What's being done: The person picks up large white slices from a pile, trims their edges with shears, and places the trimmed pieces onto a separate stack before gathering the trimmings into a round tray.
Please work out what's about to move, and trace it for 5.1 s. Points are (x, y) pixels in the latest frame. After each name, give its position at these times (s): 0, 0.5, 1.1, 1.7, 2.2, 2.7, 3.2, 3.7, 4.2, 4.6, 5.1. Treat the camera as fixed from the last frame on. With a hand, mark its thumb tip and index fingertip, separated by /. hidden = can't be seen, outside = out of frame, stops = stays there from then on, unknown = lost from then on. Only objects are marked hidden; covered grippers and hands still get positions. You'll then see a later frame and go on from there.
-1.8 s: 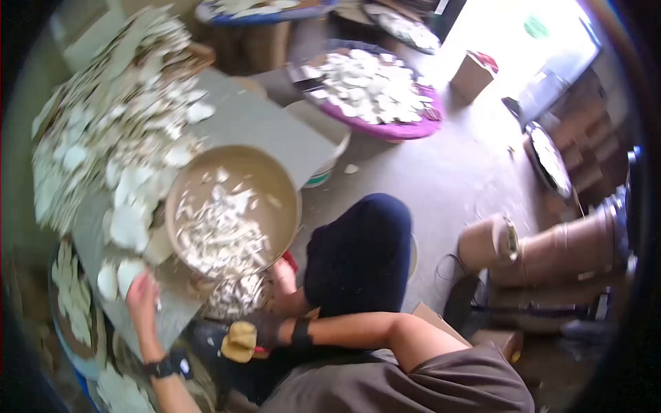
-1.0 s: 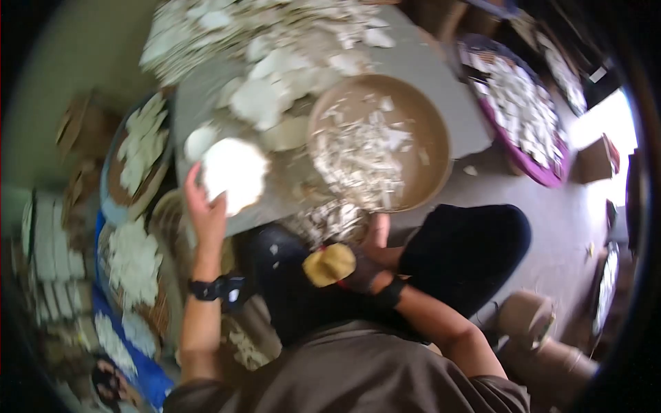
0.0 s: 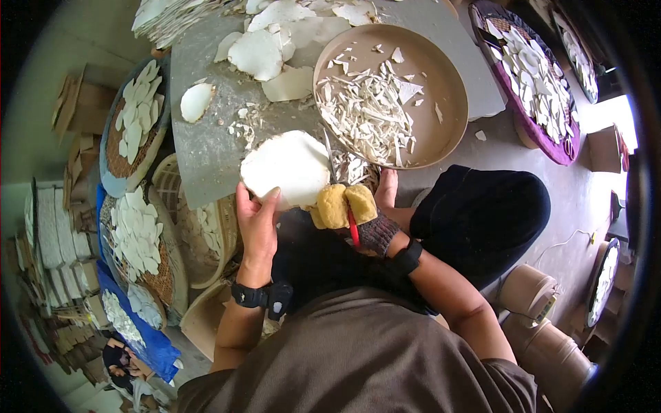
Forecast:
large round white slice: (287, 169) (274, 167) (278, 171) (276, 165) (274, 162) (281, 162) (285, 171) (290, 178) (287, 187) (274, 168) (273, 167)
left hand: (275, 190)/(257, 171) (278, 185)/(241, 166) (275, 184)/(246, 160) (268, 180)/(245, 159) (272, 178)/(246, 154) (277, 181)/(249, 160) (276, 184)/(255, 153) (280, 190)/(261, 154) (277, 194)/(266, 154) (270, 189)/(236, 176) (270, 182)/(237, 159)
right hand: (386, 175)/(333, 180) (349, 196)/(325, 193) (356, 189)/(332, 201) (333, 203)/(326, 203) (337, 213)/(325, 200) (346, 196)/(321, 190) (353, 179)/(331, 186) (349, 196)/(324, 191) (352, 196)/(327, 191) (344, 197)/(323, 200) (337, 206)/(317, 204)

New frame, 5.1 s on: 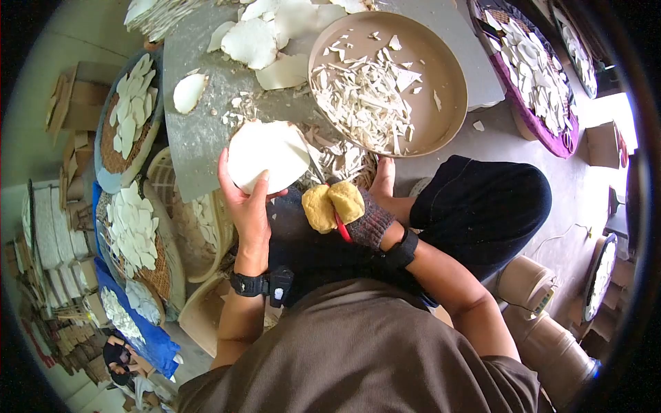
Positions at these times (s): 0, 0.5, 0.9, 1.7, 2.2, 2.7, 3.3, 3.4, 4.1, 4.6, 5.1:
red shears with yellow padded handles: (328, 193) (332, 192) (331, 191) (326, 200) (327, 209) (333, 213) (342, 185) (340, 188) (336, 194) stops
large round white slice: (268, 157) (274, 159) (275, 160) (267, 160) (247, 159) (254, 157) (288, 165) (280, 161) (276, 161) (282, 165) (285, 171)
left hand: (264, 173)/(230, 150) (269, 176)/(240, 145) (266, 175)/(245, 140) (260, 171)/(244, 149) (240, 167)/(243, 166) (243, 164)/(243, 155) (274, 175)/(260, 152) (266, 170)/(250, 150) (261, 166)/(249, 143) (264, 167)/(255, 141) (268, 172)/(264, 143)
right hand: (333, 197)/(313, 195) (381, 159)/(318, 184) (347, 177)/(318, 189) (330, 199)/(313, 206) (373, 178)/(330, 196) (346, 204)/(322, 207) (384, 160)/(338, 159) (377, 162)/(335, 164) (375, 159)/(330, 190) (388, 154)/(332, 179) (355, 181)/(328, 185)

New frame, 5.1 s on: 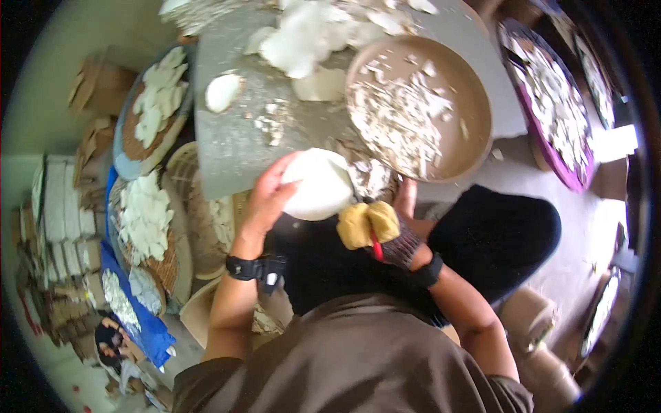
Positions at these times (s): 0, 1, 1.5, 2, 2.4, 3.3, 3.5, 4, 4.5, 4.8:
small round white slice: (223, 92) (214, 91) (240, 108) (324, 169) (313, 168) (314, 174) (312, 171) (316, 179) (318, 185) (313, 169)
left hand: (301, 182)/(299, 153) (200, 100)/(197, 95) (235, 108)/(233, 97) (314, 170)/(307, 153) (308, 170)/(289, 155) (312, 177)/(294, 157) (312, 177)/(294, 151) (316, 186)/(308, 153) (317, 190)/(316, 154) (304, 175)/(286, 154)
right hand: (383, 201)/(356, 201) (371, 213)/(352, 225) (372, 208)/(351, 218) (381, 188)/(355, 186) (354, 216)/(346, 211) (388, 196)/(350, 211) (398, 183)/(350, 206) (365, 207)/(345, 214) (366, 207)/(343, 209) (372, 198)/(343, 206)

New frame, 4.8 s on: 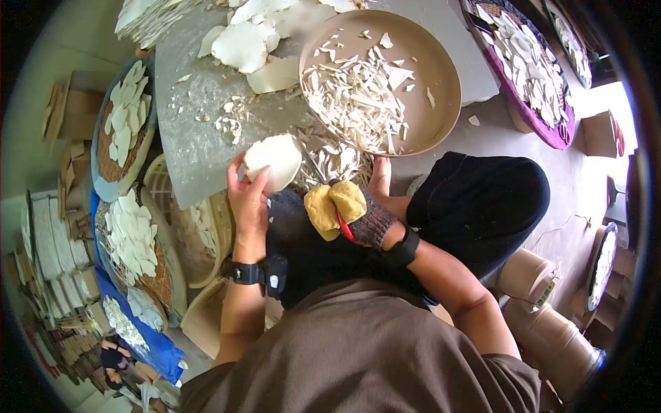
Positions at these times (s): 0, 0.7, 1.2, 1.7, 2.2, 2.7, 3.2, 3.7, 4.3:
red shears with yellow padded handles: (329, 195) (323, 201) (323, 203) (324, 204) (328, 198) (329, 200) (330, 204) (331, 206) (318, 217)
small round white slice: (273, 162) (270, 161) (273, 168) (279, 176) (276, 170) (277, 168) (274, 172) (264, 186) hidden
left hand: (266, 169)/(248, 151) (261, 167)/(242, 155) (274, 171)/(256, 153) (281, 177)/(266, 156) (277, 174)/(255, 152) (273, 172)/(261, 147) (271, 175)/(264, 149) (260, 181)/(259, 150) (181, 109)/(183, 102)
right hand: (340, 182)/(314, 195) (336, 194)/(313, 202) (342, 182)/(318, 199) (344, 191)/(314, 205) (368, 161)/(320, 189) (356, 177)/(320, 200) (362, 177)/(322, 202) (342, 192)/(317, 203) (335, 214)/(317, 216)

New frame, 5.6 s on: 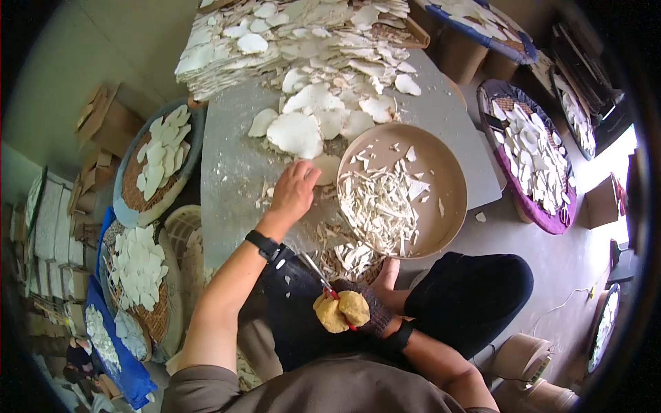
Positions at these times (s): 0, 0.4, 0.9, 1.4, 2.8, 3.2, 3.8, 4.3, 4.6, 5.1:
red shears with yellow padded handles: (333, 298) (357, 276) (349, 284) (352, 282) (343, 292) (347, 294) (364, 287) (398, 273) (386, 273) (373, 278)
irregular oblong white slice: (321, 169) (263, 167) (291, 218) (318, 231) (298, 239) (301, 237) (325, 215) (358, 226) (354, 242) (340, 231)
left hand: (307, 182)/(312, 172) (253, 177)/(252, 171) (288, 226)/(279, 208) (319, 241)/(308, 216) (295, 246)/(296, 249) (299, 241)/(302, 238) (333, 229)/(329, 216) (365, 240)/(365, 229) (360, 255)/(348, 232) (339, 244)/(319, 221)
right hand: (344, 297)/(330, 291) (398, 264)/(352, 271) (371, 272)/(345, 275) (398, 257)/(350, 259) (383, 269)/(343, 280) (367, 284)/(335, 286) (386, 274)/(362, 273) (392, 289)/(379, 270) (410, 256)/(383, 256) (394, 261)/(377, 256)

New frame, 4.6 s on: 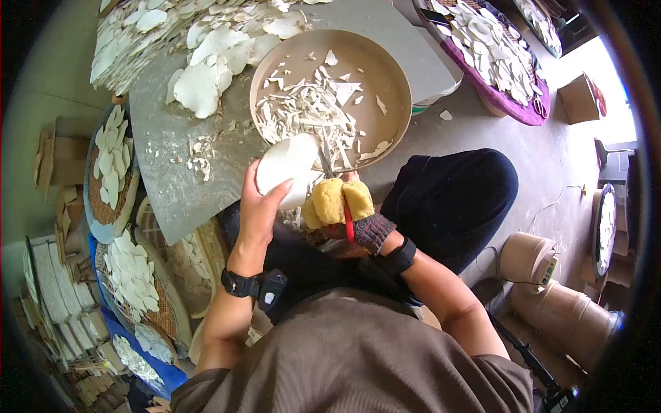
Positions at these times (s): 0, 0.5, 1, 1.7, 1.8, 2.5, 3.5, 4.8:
red shears with yellow padded handles: (337, 192) (329, 201) (326, 207) (324, 204) (324, 205) (316, 208) (310, 207) (288, 205)
irregular oblong white slice: (287, 168) (268, 161) (258, 160) (258, 158) (258, 158) (258, 170) (263, 184) (228, 186)
left hand: (287, 180)/(271, 159) (261, 174)/(237, 158) (254, 171)/(234, 154) (257, 171)/(227, 147) (256, 171)/(226, 147) (256, 176)/(227, 147) (255, 189)/(243, 164) (220, 193)/(210, 178)
right hand: (358, 167)/(326, 174) (346, 177)/(326, 176) (335, 185)/(316, 186) (334, 190)/(320, 183) (338, 187)/(318, 185) (346, 194)/(314, 190) (344, 179)/(310, 179) (339, 167)/(286, 186)

